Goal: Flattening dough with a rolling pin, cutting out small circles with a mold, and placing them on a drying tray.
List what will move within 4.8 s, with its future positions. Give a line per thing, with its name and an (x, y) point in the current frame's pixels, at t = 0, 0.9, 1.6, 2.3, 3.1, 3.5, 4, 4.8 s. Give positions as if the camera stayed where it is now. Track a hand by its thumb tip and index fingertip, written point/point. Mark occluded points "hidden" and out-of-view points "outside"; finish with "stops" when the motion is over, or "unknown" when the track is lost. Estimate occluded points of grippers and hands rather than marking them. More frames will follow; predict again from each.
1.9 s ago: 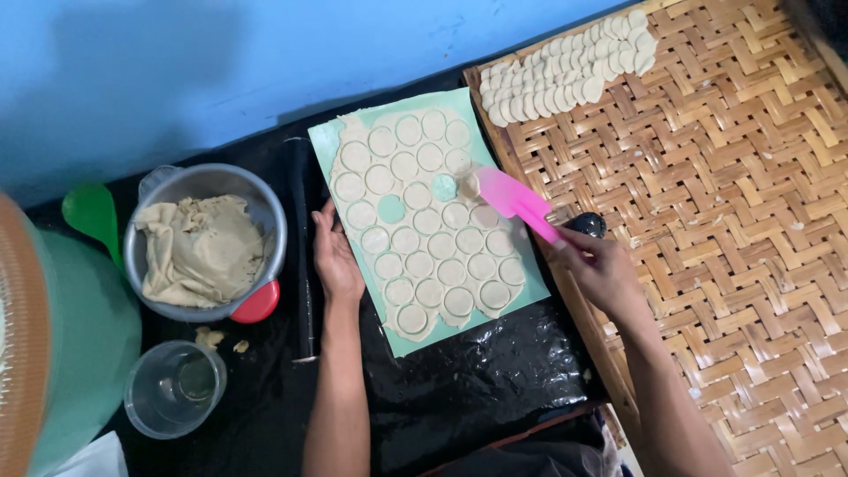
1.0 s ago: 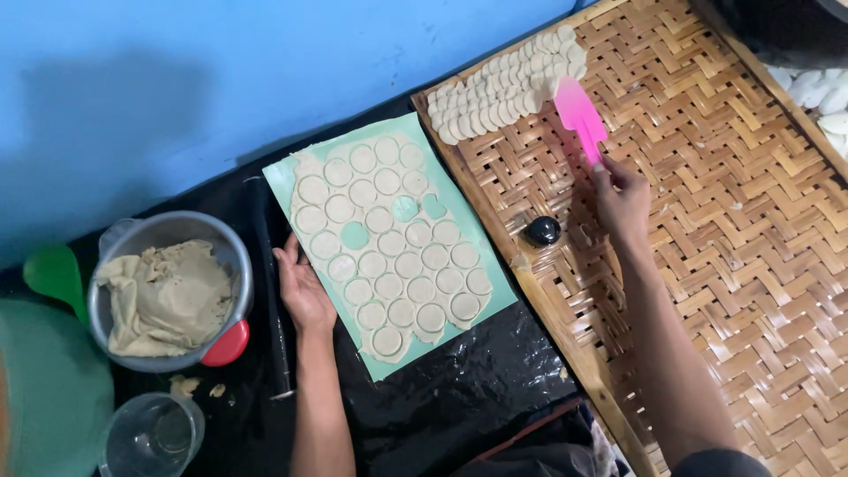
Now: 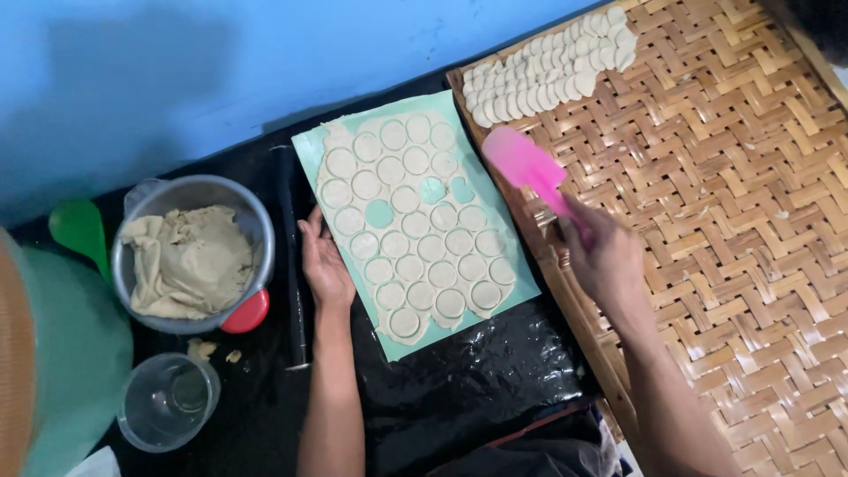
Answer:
pink plastic spatula: (534, 171) (525, 228) (514, 226) (526, 215) (638, 96) (637, 104) (583, 131) (495, 215)
small dough circle: (472, 219) (472, 219) (468, 215) (480, 196) (596, 67) stops
right hand: (571, 220)/(573, 194) (564, 267)/(563, 245) (567, 271)/(562, 249) (578, 267)/(567, 253) (652, 151)/(653, 141) (648, 154)/(658, 142) (610, 186)/(615, 161) (534, 260)/(531, 229)

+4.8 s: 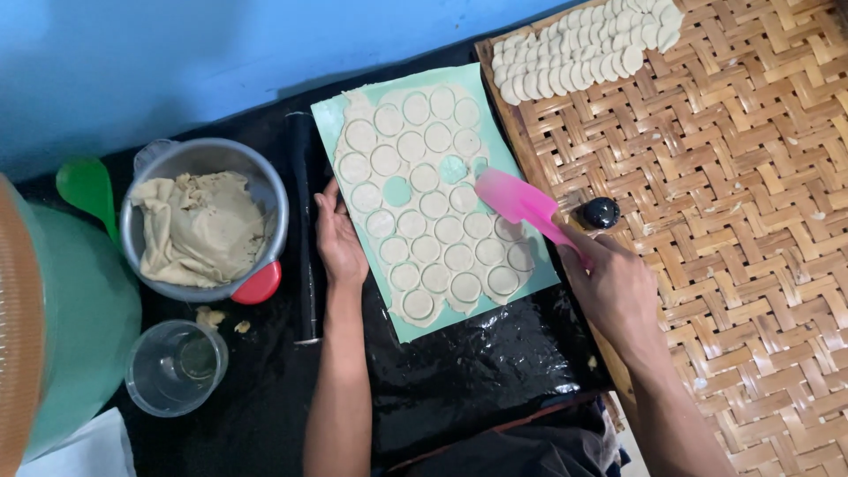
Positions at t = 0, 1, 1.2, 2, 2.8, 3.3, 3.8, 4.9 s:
pink plastic spatula: (523, 205) (517, 197) (584, 153) (685, 91) (500, 191) (492, 203) (491, 206) (488, 194)
small dough circle: (464, 199) (470, 174) (537, 118) (643, 46) stops
right hand: (561, 254)/(561, 222) (566, 246)/(559, 230) (608, 216)/(608, 198) (688, 142)/(699, 123) (544, 237)/(543, 212) (536, 248)/(533, 221) (537, 252)/(530, 224) (529, 243)/(526, 215)

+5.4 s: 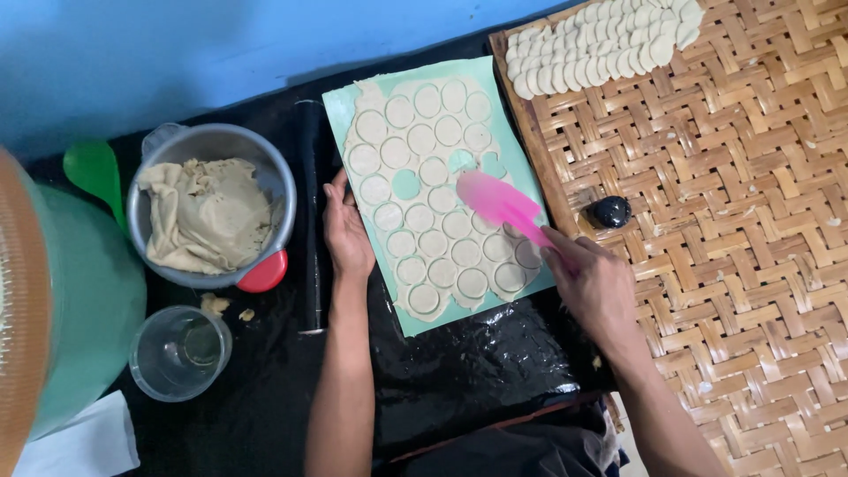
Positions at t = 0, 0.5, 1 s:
pink plastic spatula: (504, 207) (491, 208) (585, 149)
small dough circle: (443, 199) (441, 198) (536, 114)
right hand: (545, 251)/(546, 227) (539, 252)/(537, 232) (616, 216)/(614, 198)

